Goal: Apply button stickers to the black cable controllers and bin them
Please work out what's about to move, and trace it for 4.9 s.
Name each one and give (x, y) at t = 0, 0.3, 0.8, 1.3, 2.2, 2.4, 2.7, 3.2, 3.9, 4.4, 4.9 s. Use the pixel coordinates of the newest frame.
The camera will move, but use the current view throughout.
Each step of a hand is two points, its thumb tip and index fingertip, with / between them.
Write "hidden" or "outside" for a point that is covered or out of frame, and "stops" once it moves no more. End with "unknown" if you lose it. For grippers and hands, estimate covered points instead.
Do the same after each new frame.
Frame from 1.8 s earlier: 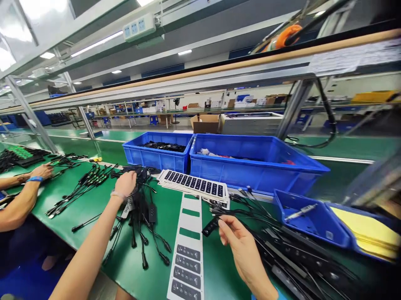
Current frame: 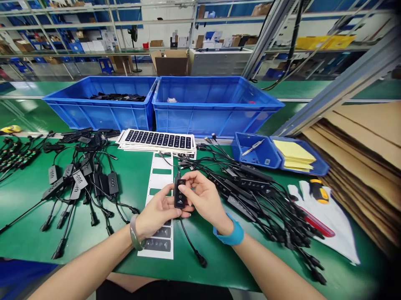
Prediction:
black cable controller: (180, 194) (179, 194) (180, 193) (180, 194) (180, 195) (180, 195) (180, 195) (181, 193) (179, 197) (232, 171) hidden
black button sticker: (157, 208) (157, 208) (157, 208) (157, 208) (157, 208) (157, 208) (157, 208) (157, 208) (157, 208) (157, 208) (166, 204)
black button sticker: (161, 232) (161, 232) (161, 232) (161, 232) (161, 232) (161, 232) (161, 232) (161, 232) (161, 232) (161, 232) (168, 228)
left hand: (187, 210)/(183, 187) (188, 210)/(184, 187) (186, 209)/(184, 188) (187, 210)/(184, 188) (186, 207)/(185, 187) (187, 207)/(185, 188) (188, 208)/(184, 188) (191, 209)/(191, 206) (185, 197)/(187, 202) (154, 190)/(155, 166) (155, 194)/(150, 178)
right hand: (180, 185)/(182, 182) (180, 186)/(182, 182) (180, 185)/(183, 180) (180, 186)/(182, 182) (179, 187)/(181, 182) (179, 187)/(181, 182) (179, 187)/(181, 180) (172, 194)/(175, 186) (179, 190)/(175, 172) (230, 167)/(224, 158) (165, 218)/(163, 192)

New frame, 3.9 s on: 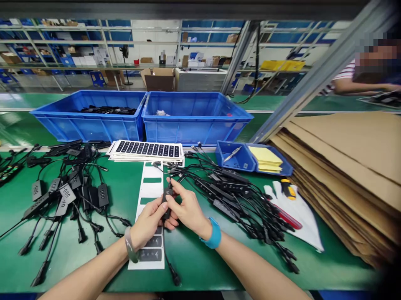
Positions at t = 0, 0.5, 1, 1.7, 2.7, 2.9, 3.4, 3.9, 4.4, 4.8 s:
white sticker backing sheet: (148, 204) (148, 204) (157, 205) (155, 198) (160, 208) (160, 206) (157, 205) stops
black cable controller: (167, 203) (214, 176) hidden hidden hidden hidden hidden hidden hidden hidden
black button sticker: hidden (149, 219) (156, 214) (157, 201) (159, 212) (159, 211) (163, 204) (164, 205) (164, 205) (166, 199)
black button sticker: (152, 231) (152, 231) (155, 226) (154, 210) (159, 222) (160, 219) (160, 211) (161, 213) (161, 211) (160, 209)
black button sticker: (151, 240) (151, 240) (158, 236) (153, 218) (160, 233) (160, 231) (154, 218) stops
left hand: (173, 202)/(175, 208) (144, 199)/(145, 175) (146, 203)/(140, 187) (151, 191)/(149, 180) (158, 207)/(158, 190) (157, 204)/(158, 189) (161, 200)/(153, 183) (160, 201)/(154, 186) (162, 201)/(153, 194) (157, 196)/(151, 193)
right hand: (168, 196)/(163, 180) (212, 172)/(207, 164) (155, 226)/(153, 200) (160, 202)/(159, 205) (159, 208)/(152, 207) (161, 206)/(155, 208) (163, 199)/(159, 194) (162, 201)/(157, 196) (162, 201)/(156, 196) (168, 195)/(161, 190)

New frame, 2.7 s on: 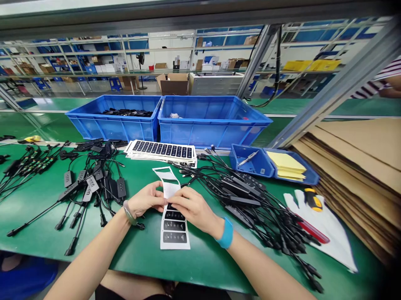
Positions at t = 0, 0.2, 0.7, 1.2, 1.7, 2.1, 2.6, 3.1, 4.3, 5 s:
white sticker backing sheet: (172, 205) (173, 204) (170, 202) (170, 204) (170, 203) (170, 202) (162, 189) stops
black cable controller: hidden hidden hidden hidden (121, 188) (121, 188) (121, 188) (126, 168) (181, 198) (181, 198)
black button sticker: (174, 207) (174, 206) (178, 199) (178, 201) (179, 201) (181, 196) (194, 176) (194, 176) (181, 199) (181, 199)
black button sticker: (174, 215) (175, 213) (174, 206) (175, 208) (175, 206) (174, 205) (160, 195) (156, 195) stops
black button sticker: (174, 226) (174, 224) (169, 212) (169, 213) (170, 212) (169, 211) (155, 201) (152, 200) stops
left hand: (173, 202)/(172, 187) (173, 199)/(172, 186) (175, 196)/(168, 180) (175, 197)/(169, 183) (177, 196)/(168, 190) (172, 192)/(167, 189) (155, 183)/(154, 177) (136, 169)/(133, 167) (187, 217)/(184, 189) (186, 216)/(183, 188)
right hand: (174, 203)/(167, 202) (175, 201)/(170, 203) (177, 196)/(174, 191) (177, 197)/(172, 193) (177, 197)/(171, 192) (182, 192)/(176, 187) (202, 177)/(204, 179) (206, 175)/(206, 174) (180, 192)/(184, 190) (180, 192)/(184, 190)

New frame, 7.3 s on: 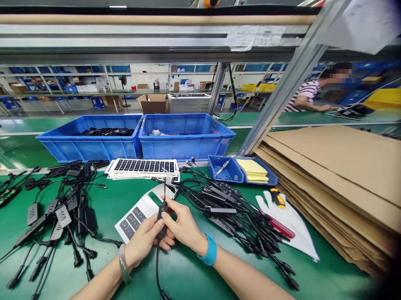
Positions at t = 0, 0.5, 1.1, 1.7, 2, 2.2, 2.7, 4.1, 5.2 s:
white sticker backing sheet: (143, 209) (149, 214) (155, 222) (153, 226) (140, 211) (148, 202) stops
black cable controller: (162, 221) (192, 186) hidden hidden hidden hidden hidden hidden hidden
black cable controller: hidden hidden hidden hidden hidden (77, 215) (93, 207) (163, 215) (163, 215)
black button sticker: (139, 215) (145, 222) (157, 231) (152, 232) (154, 219) (157, 209) (156, 212) (163, 214) (163, 214)
black button sticker: (133, 222) (141, 232) (154, 240) (149, 243) (126, 230) (140, 214) stops
left hand: (168, 218)/(171, 225) (140, 213)/(141, 199) (156, 212)/(151, 207) (155, 223)/(151, 207) (124, 202)/(126, 186) (87, 199)/(77, 197) (104, 191)/(100, 186) (169, 231)/(167, 207) (169, 230)/(167, 208)
right hand: (164, 213)/(157, 201) (191, 184)/(184, 172) (156, 222)/(157, 222) (154, 228)/(148, 232) (167, 213)/(167, 215) (170, 204)/(169, 206) (166, 207)/(166, 208) (163, 207)/(167, 201) (163, 208)/(166, 202)

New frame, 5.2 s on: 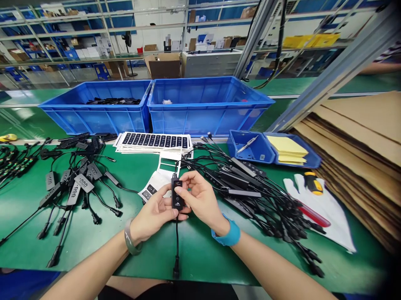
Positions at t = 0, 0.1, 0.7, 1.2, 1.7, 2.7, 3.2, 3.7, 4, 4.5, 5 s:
white sticker backing sheet: (160, 178) (160, 178) (160, 178) (160, 178) (160, 178) (163, 192) (169, 191) (168, 194) (170, 194) (167, 199) (166, 198)
black cable controller: (177, 194) (177, 194) (177, 195) (176, 194) (179, 196) (221, 165) (227, 166) hidden hidden hidden hidden
black button sticker: (152, 189) (152, 189) (152, 189) (152, 189) (152, 189) (156, 204) (170, 200) (167, 208) (173, 202) (176, 206) (174, 205)
left hand: (184, 211)/(181, 186) (184, 209)/(180, 186) (184, 209)/(180, 186) (185, 209)/(179, 185) (188, 209)/(188, 209) (158, 193)/(148, 169) (166, 187)/(160, 192) (170, 195)/(168, 190) (172, 199)/(166, 177) (170, 195)/(162, 180) (173, 196)/(164, 184)
right hand: (177, 187)/(181, 181) (177, 187)/(181, 181) (176, 188)/(179, 182) (177, 187)/(182, 175) (173, 189)/(172, 183) (211, 168)/(210, 153) (219, 162)/(211, 156) (171, 201)/(162, 202) (175, 190)/(173, 194) (173, 191)/(171, 192) (167, 197)/(168, 192)

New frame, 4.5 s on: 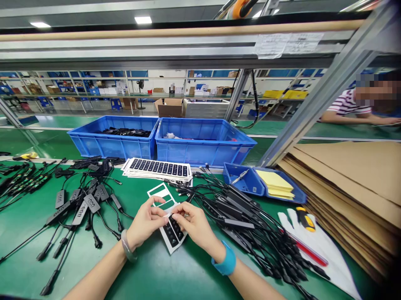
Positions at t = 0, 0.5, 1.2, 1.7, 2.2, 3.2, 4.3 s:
white sticker backing sheet: (169, 220) (168, 219) (157, 211) (167, 243) stops
black cable controller: hidden hidden hidden (121, 185) (169, 215) (176, 218) (178, 217)
black button sticker: (176, 227) (175, 226) (174, 206) (177, 203) (181, 213) stops
left hand: (171, 217)/(164, 203) (173, 219)/(166, 208) (143, 199)/(145, 191) (124, 181)/(113, 169) (177, 229)/(176, 207) (181, 230)/(179, 211) (188, 239)/(187, 223)
right hand: (173, 215)/(172, 216) (168, 220)/(168, 216) (186, 212)/(190, 213) (189, 203)/(189, 199) (186, 200)/(189, 203) (177, 210)/(180, 208) (168, 229)/(172, 202)

